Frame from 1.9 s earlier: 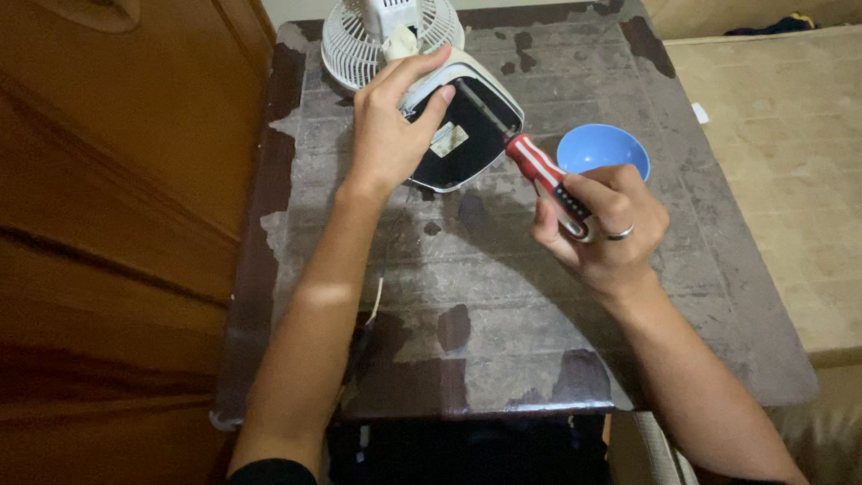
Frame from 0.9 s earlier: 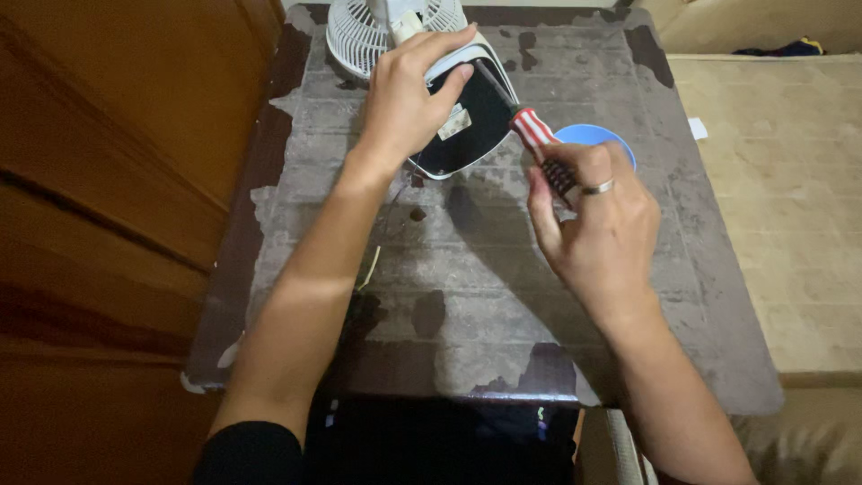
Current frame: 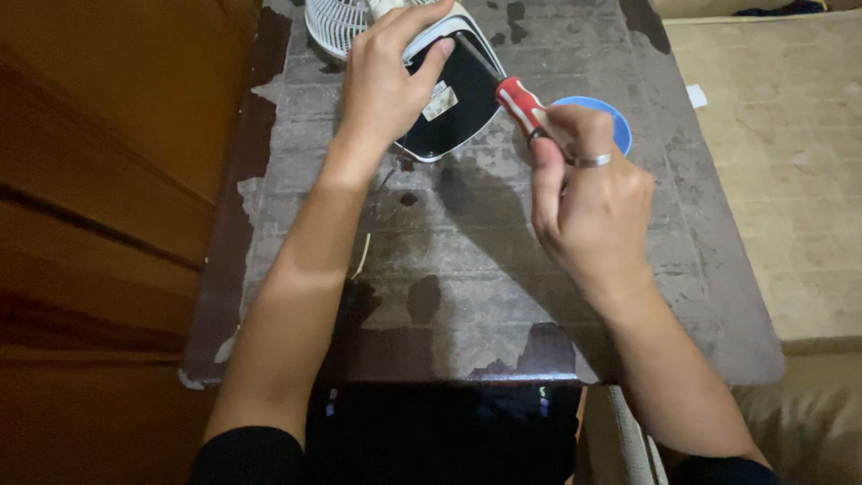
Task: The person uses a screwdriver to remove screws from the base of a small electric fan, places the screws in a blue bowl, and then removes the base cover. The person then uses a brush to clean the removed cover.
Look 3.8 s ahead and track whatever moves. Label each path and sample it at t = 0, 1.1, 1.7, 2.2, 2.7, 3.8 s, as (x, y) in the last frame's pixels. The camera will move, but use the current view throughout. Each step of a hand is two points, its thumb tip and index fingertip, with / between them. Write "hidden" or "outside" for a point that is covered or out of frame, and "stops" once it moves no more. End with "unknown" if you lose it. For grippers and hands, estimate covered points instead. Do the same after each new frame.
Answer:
flag-patterned screwdriver: (520, 104) (502, 115) (511, 110) stops
left hand: (448, 42)/(446, 1) (445, 38)/outside (444, 41)/(440, 7) (442, 42)/(432, 19) (443, 41)/(431, 19) (442, 41)/(426, 24)
right hand: (543, 134)/(554, 108) (504, 168)/(541, 129) (525, 158)/(566, 108) (534, 138)/(559, 106) (508, 147)/(550, 116) (512, 149)/(547, 115)

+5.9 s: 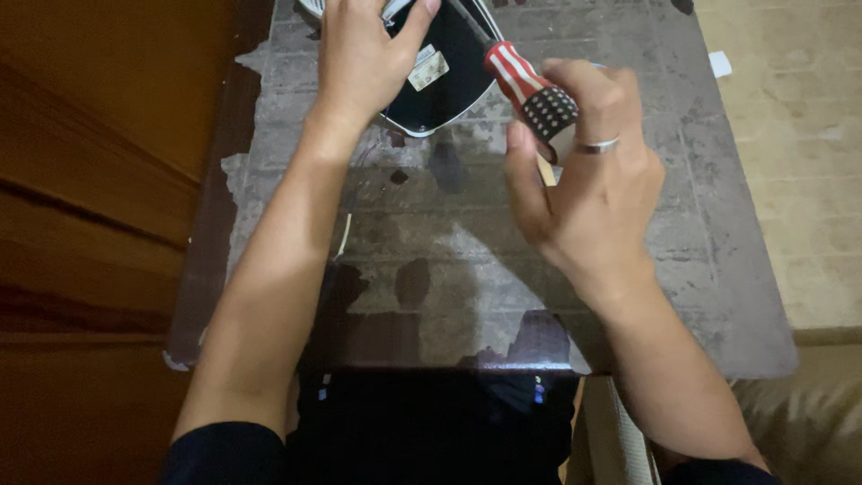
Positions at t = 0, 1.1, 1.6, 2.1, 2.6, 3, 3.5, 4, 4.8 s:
flag-patterned screwdriver: (512, 71) (523, 73) (513, 78) (518, 79) (517, 83) (523, 81) (568, 84) (582, 72) (634, 65)
small white electric fan: hidden (407, 21) (406, 18) (406, 21) (406, 21) (406, 20) (416, 19) (427, 5) (427, 5)
right hand: (520, 122)/(566, 78) (536, 116)/(591, 50) (520, 134)/(582, 62) (518, 122)/(572, 58) (514, 135)/(565, 62) (523, 120)/(571, 67) (579, 98)/(616, 62) (591, 80)/(630, 56) (631, 60)/(672, 49)

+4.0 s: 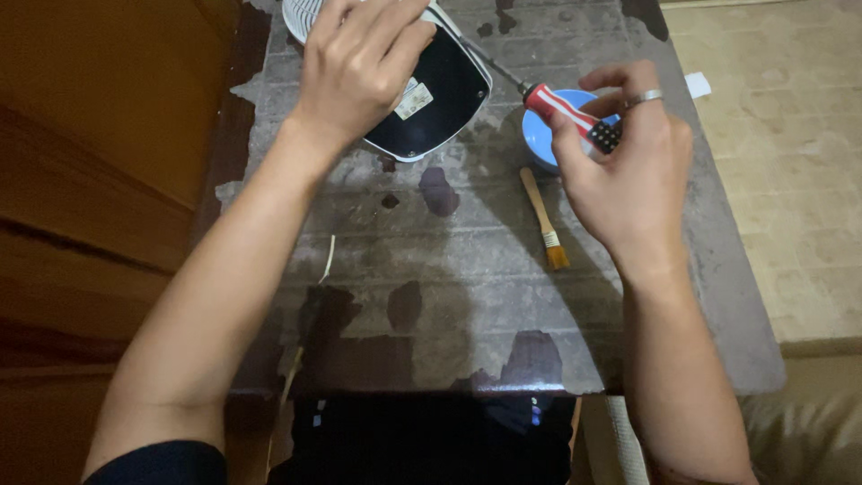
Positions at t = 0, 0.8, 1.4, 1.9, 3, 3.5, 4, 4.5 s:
flag-patterned screwdriver: (550, 105) (603, 93) (577, 80) (419, 179) (394, 187) (395, 184) (376, 215) (357, 216)
small white electric fan: (396, 61) (396, 61) (396, 61) (381, 59) (382, 68) (382, 65) (377, 66) (354, 75)
left hand: (408, 39)/(416, 31) (556, 144)/(557, 143) (483, 108)/(478, 98) (323, 137)/(317, 90) (329, 111)/(325, 96) (326, 112)/(325, 95) (330, 119)/(322, 88) (381, 310)/(360, 241)
right hand: (558, 112)/(593, 89) (599, 89)/(638, 77) (585, 90)/(604, 80) (432, 190)/(448, 176) (406, 211)/(418, 204) (408, 210)/(422, 205) (398, 252)/(384, 214) (367, 257)/(384, 211)

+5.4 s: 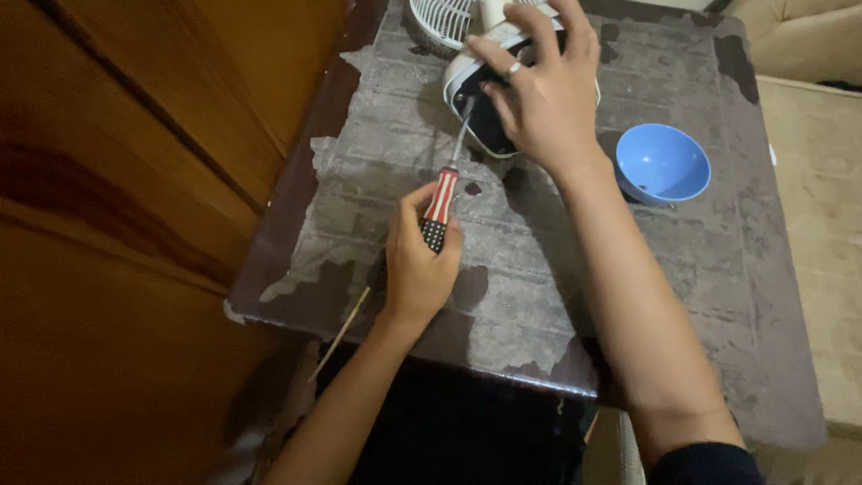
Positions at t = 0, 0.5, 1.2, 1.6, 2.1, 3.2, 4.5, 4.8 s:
flag-patterned screwdriver: (442, 195) (377, 199) (441, 189) (445, 199) (439, 196) stops
left hand: (454, 222)/(433, 188) (383, 225)/(370, 197) (444, 211)/(433, 189) (441, 218)/(430, 196) (438, 216)/(430, 197) (452, 206)/(443, 194) (444, 186)/(446, 189) (429, 181)/(454, 186)
right hand: (493, 89)/(477, 46) (499, 93)/(485, 48) (507, 90)/(483, 47) (499, 93)/(476, 44) (494, 95)/(471, 49) (486, 96)/(464, 58) stops

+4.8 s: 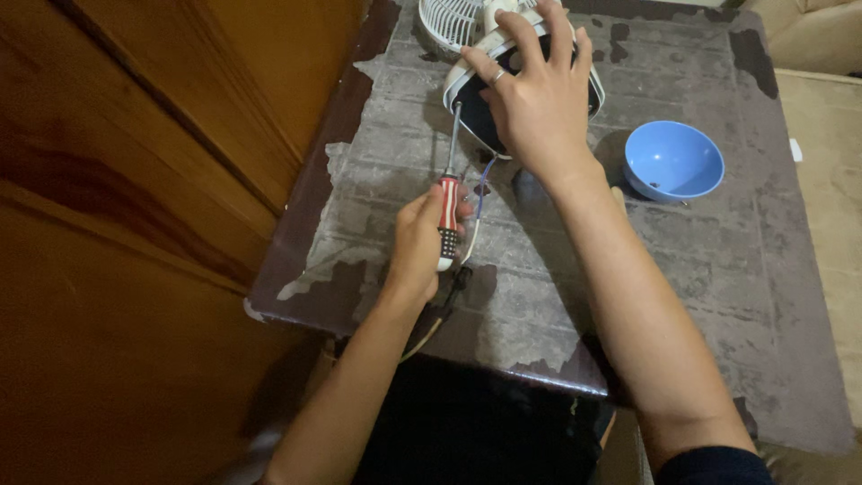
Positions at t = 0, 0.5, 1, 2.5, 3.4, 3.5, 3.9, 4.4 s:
left hand: (439, 184)/(464, 189) (448, 182)/(467, 188) (464, 178)/(472, 192) (448, 167)/(475, 184) (456, 166)/(464, 179) (460, 167)/(462, 180) (439, 164)/(466, 177) (445, 177)/(456, 181)
right hand: (494, 100)/(472, 63) (492, 100)/(470, 63) (494, 95)/(472, 62) (491, 97)/(472, 63) (487, 102)/(469, 64) (485, 104)/(470, 62) (475, 110)/(472, 62) (473, 109)/(473, 63)

